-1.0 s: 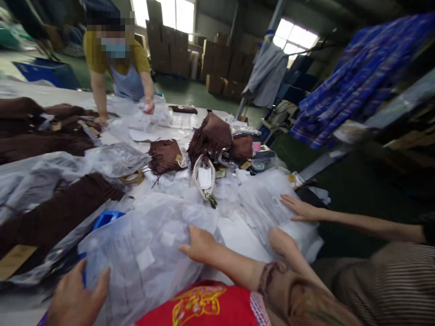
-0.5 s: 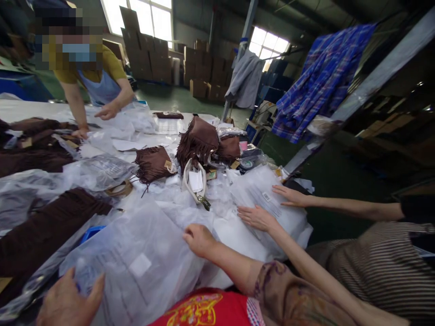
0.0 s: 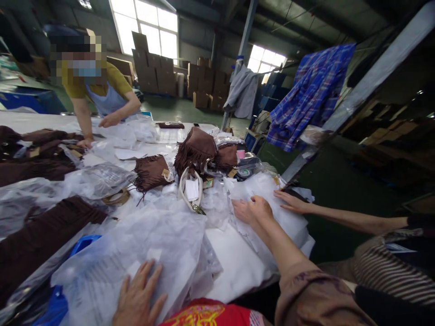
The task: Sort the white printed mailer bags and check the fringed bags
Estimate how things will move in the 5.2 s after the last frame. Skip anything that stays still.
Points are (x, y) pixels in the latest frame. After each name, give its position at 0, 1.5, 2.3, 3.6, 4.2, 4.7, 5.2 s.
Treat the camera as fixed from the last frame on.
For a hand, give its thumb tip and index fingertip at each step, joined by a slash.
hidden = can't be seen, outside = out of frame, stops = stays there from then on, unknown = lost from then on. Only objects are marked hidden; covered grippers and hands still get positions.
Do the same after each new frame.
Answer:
large translucent printed bag with white sticker: (133, 263) (136, 232) stops
white printed mailer bags with barcode: (268, 197) (271, 206) (276, 201) (273, 209) (270, 217) (271, 207) (269, 208)
left hand: (158, 290)/(162, 268) (238, 189)/(233, 188) (257, 199)/(253, 203) (245, 198)/(243, 205) (244, 207)/(243, 213) (245, 203)/(244, 207) (242, 209)/(239, 214)

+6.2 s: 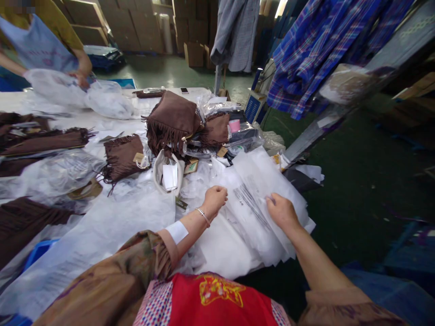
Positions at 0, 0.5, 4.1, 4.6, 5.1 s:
white printed mailer bags with barcode: (268, 192) (274, 190) (281, 184) (273, 190) (282, 184)
left hand: (229, 189)/(229, 192) (225, 185)/(224, 189) (254, 191)/(250, 194) (270, 173)/(272, 178) (223, 180)/(223, 180)
right hand: (268, 198)/(269, 205) (284, 190)/(285, 195) (294, 186)/(295, 189) (291, 196)/(287, 195) (304, 192)/(301, 194)

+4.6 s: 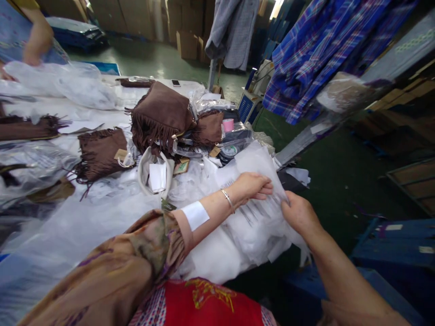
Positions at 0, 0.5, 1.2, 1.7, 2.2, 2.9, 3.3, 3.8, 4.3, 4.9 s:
white printed mailer bags with barcode: (266, 195) (274, 187) (283, 188) (283, 189) (307, 184) (302, 186) (289, 188) (271, 200) (265, 205) (271, 190)
left hand: (265, 178)/(266, 183) (215, 182)/(215, 182) (258, 212)/(256, 200) (253, 212)/(253, 205) (271, 200)/(271, 204) (283, 216)/(285, 210) (276, 198)/(275, 200) (266, 200)/(265, 195) (260, 208)/(259, 203) (252, 256)/(253, 257)
right hand: (283, 201)/(279, 199) (295, 197)/(292, 198) (305, 195)/(303, 195) (304, 197)/(301, 198) (330, 192)/(328, 189) (320, 192)/(318, 189) (304, 194)/(302, 192) (281, 214)/(276, 193) (278, 227)/(267, 209) (284, 205)/(277, 203)

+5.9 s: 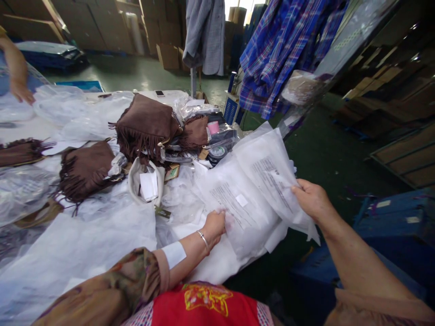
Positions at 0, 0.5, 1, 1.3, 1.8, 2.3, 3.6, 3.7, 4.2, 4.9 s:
white printed mailer bags with barcode: (273, 177) (297, 171) (312, 172) (322, 173) (242, 197) (240, 199) (245, 195) (244, 195) (270, 180) (253, 193)
white printed mailer bag with white sticker: (236, 205) (237, 203) (237, 205) (236, 206) hidden hidden hidden hidden (234, 200) (227, 206)
left hand: (227, 212)/(228, 210) (227, 211)/(226, 209) (217, 212)/(214, 212) (215, 213)/(213, 212) (218, 219)/(217, 222) (218, 216)/(216, 218) (204, 204)/(199, 197) (207, 202)/(203, 196) (203, 184)/(199, 184) (200, 175)/(200, 183)
right hand: (293, 187)/(288, 185) (322, 178)/(319, 174) unknown

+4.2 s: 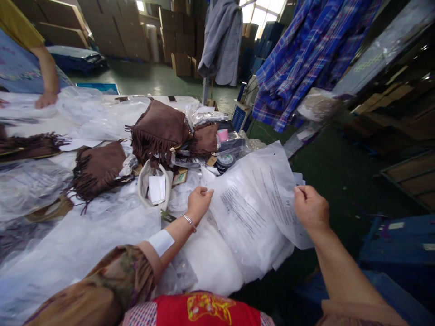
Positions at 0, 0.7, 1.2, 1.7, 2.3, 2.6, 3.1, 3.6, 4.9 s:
white printed mailer bags with barcode: (279, 192) (261, 205) (264, 205) (289, 191) (281, 201) (281, 201) (281, 201) (281, 201) hidden
white printed mailer bag with white sticker: (241, 210) (236, 216) (239, 219) (237, 214) (231, 213) (231, 214) (231, 215) (232, 212) (292, 216)
left hand: (211, 191)/(207, 191) (210, 183)/(209, 191) (231, 209)/(229, 208) (218, 214)/(218, 216) (215, 213)/(213, 217) (213, 213)/(212, 217) (222, 219)/(218, 223) (218, 216)/(213, 219) (291, 266)/(294, 264)
right hand: (296, 190)/(294, 190) (273, 198)/(272, 197) (279, 198)/(278, 197) (263, 201)/(265, 188) (239, 208)/(246, 206) (244, 204)/(247, 206) (240, 207)/(246, 204) (251, 206)/(250, 202) unknown

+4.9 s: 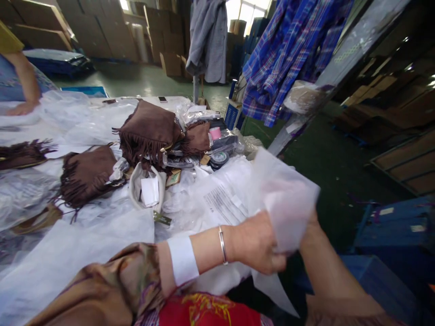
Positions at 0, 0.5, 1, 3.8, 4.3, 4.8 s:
white printed mailer bag with white sticker: (282, 208) (297, 237) (291, 189) (246, 202) (249, 204) (250, 210)
left hand: (283, 257)/(286, 255) (273, 270)/(263, 273) (250, 189)/(254, 190) (225, 218)/(221, 218) unknown

